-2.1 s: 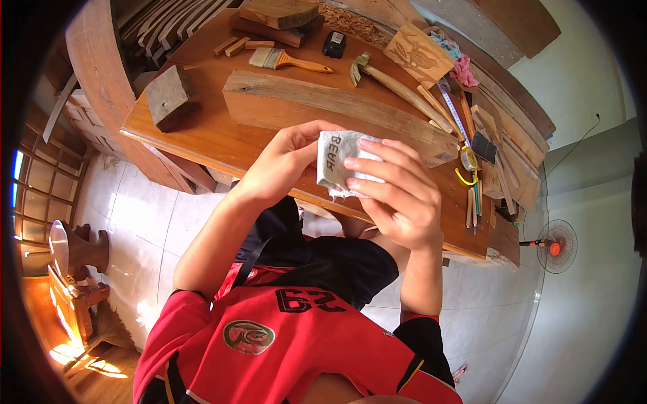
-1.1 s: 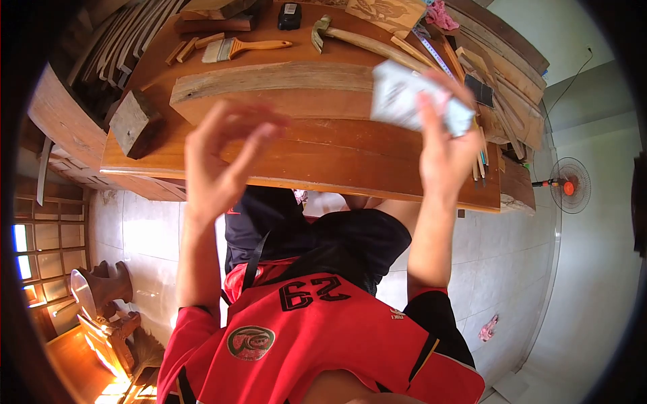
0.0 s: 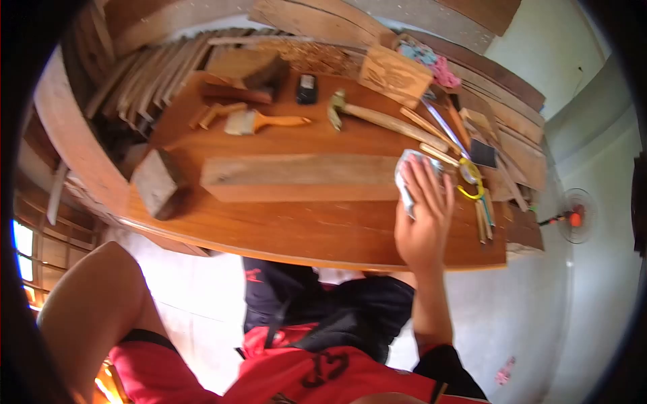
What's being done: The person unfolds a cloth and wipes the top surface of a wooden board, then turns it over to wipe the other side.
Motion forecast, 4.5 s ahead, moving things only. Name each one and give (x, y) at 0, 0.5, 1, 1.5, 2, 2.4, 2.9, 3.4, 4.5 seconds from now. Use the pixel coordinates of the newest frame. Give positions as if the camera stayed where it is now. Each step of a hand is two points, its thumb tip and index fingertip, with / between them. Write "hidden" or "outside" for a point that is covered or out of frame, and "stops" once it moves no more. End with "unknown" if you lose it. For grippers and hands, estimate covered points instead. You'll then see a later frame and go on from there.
white wiping cloth: (418, 177) (361, 168) (344, 182) (350, 181) (432, 176) (390, 173) (362, 181) (412, 177) (448, 180)
long wooden board: (317, 178) (317, 178) (337, 179) (340, 178) (329, 177) (333, 178) (345, 186) (340, 183) (335, 182)
left hand: (129, 383)/(126, 295) (106, 347)/(108, 245) (228, 153)/(229, 148) (215, 163)/(230, 162) (219, 163)/(227, 164) (216, 163)/(228, 165) (206, 174)/(219, 171) (210, 168)/(223, 168) (213, 169)/(225, 166)
right hand: (410, 202)/(408, 167) (341, 204)/(344, 154) (304, 222)/(330, 165) (304, 226)/(334, 165) (374, 206)/(421, 160) (340, 213)/(377, 159) (303, 229)/(349, 161) (352, 220)/(406, 159) (389, 206)/(444, 164)

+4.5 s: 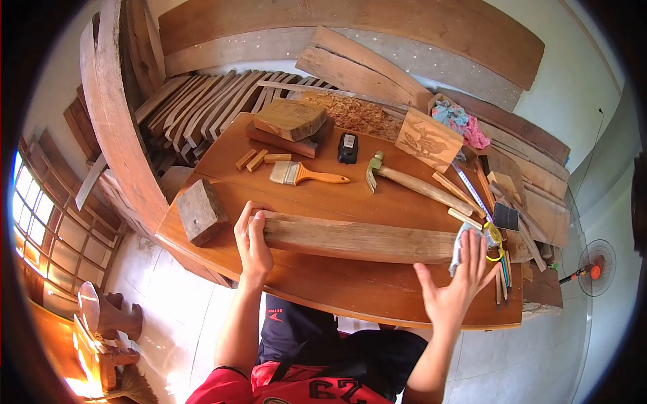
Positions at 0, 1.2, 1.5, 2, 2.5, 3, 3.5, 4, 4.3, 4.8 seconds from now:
white wiping cloth: (468, 245) (452, 246) (424, 250) (398, 260) (379, 254) (424, 242) (313, 238) (462, 238) (454, 237) (454, 240)
long wooden board: (367, 241) (361, 245) (369, 248) (376, 254) (377, 247) (370, 238) (375, 240) (360, 236) (356, 236) (354, 240)
left hand: (259, 213)/(269, 213) (256, 220)/(268, 218) (250, 219)/(265, 216) (246, 223)/(262, 217) (241, 214)/(258, 211) (248, 206)/(262, 205) (251, 207)/(262, 207) (256, 205)/(265, 209) (256, 205)/(265, 209) (259, 212)/(268, 213)
right hand: (413, 267)/(466, 230) (396, 270)/(453, 232) (372, 281)/(419, 233) (350, 295)/(392, 245) (327, 295)/(374, 237) (363, 270)/(417, 224) (281, 287)/(305, 226) (408, 261)/(457, 221) (404, 257)/(449, 220) (407, 260)/(450, 225)

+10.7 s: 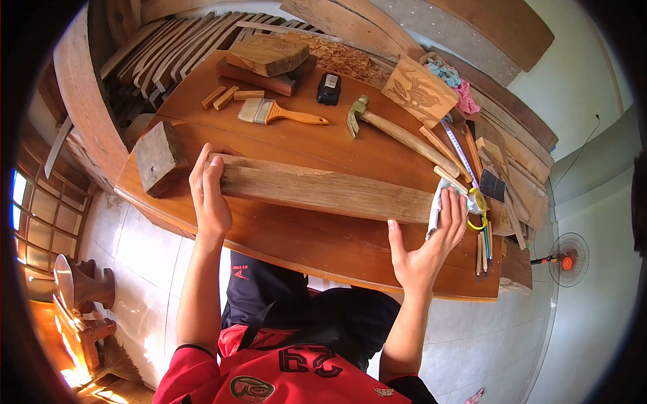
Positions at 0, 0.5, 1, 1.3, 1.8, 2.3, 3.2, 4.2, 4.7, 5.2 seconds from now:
white wiping cloth: (447, 206) (446, 207) (370, 183) (423, 195) (440, 200) (363, 187) (445, 204) hidden hidden hidden
right hand: (392, 220)/(445, 189) (391, 220)/(445, 189) (312, 219)/(364, 161) (361, 220)/(420, 175) (377, 220)/(440, 181) (297, 228)/(355, 166) (377, 223)/(443, 184) unknown

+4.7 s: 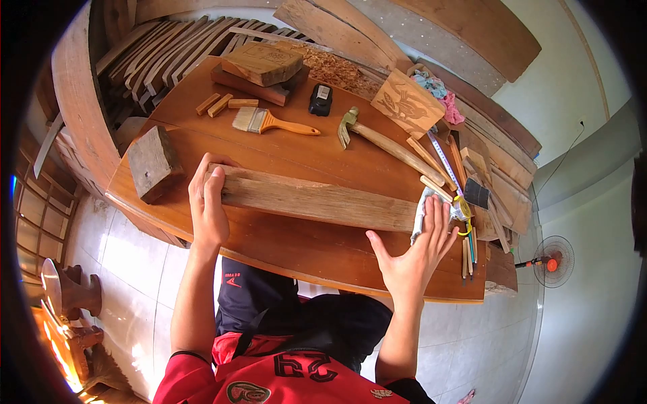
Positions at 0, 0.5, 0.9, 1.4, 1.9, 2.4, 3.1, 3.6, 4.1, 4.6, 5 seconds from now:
white wiping cloth: hidden hidden (400, 204) (369, 201) (434, 209) (433, 210) (433, 209) stops
long wooden board: (328, 203) (327, 203) (332, 201) (338, 201) (329, 199) (329, 200) (329, 200) (330, 201) (329, 201) (336, 193) (337, 198)
left hand: (218, 171)/(233, 169) (217, 170)/(232, 170) (217, 166)/(231, 167) (219, 164)/(232, 165) (220, 164)/(230, 164) (219, 166)/(232, 166) (219, 165)/(231, 166) (219, 166)/(232, 167) (219, 166)/(231, 167) (228, 150)/(230, 152) (325, 159)/(334, 125)

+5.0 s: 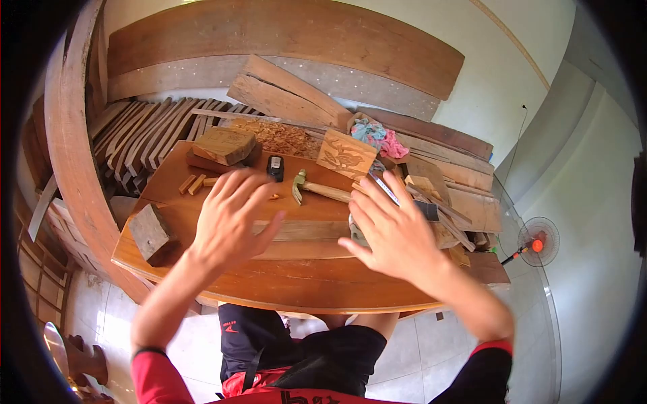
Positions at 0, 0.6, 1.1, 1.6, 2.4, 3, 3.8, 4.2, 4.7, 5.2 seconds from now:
white wiping cloth: (364, 228) (364, 228) (364, 228) (286, 225) (248, 235) (252, 226) (233, 223) (368, 228) (299, 230) (242, 224)
left hand: (273, 211)/(273, 189) (258, 56)/(253, 18) (216, 204)/(212, 191) (200, 220)/(205, 214) (204, 223)/(207, 216) (204, 225)/(212, 222) (199, 224)/(214, 217) (208, 223)/(219, 224) (200, 223)/(215, 223) (192, 224)/(204, 217)
right hand: (342, 244)/(354, 202) (548, 353)/(576, 338) (347, 288)/(371, 225) (234, 291)/(264, 220) (220, 277)/(250, 216) (226, 276)/(242, 214) (215, 271)/(226, 212) (323, 265)/(349, 216) (277, 275)/(294, 221) (223, 272)/(237, 216)

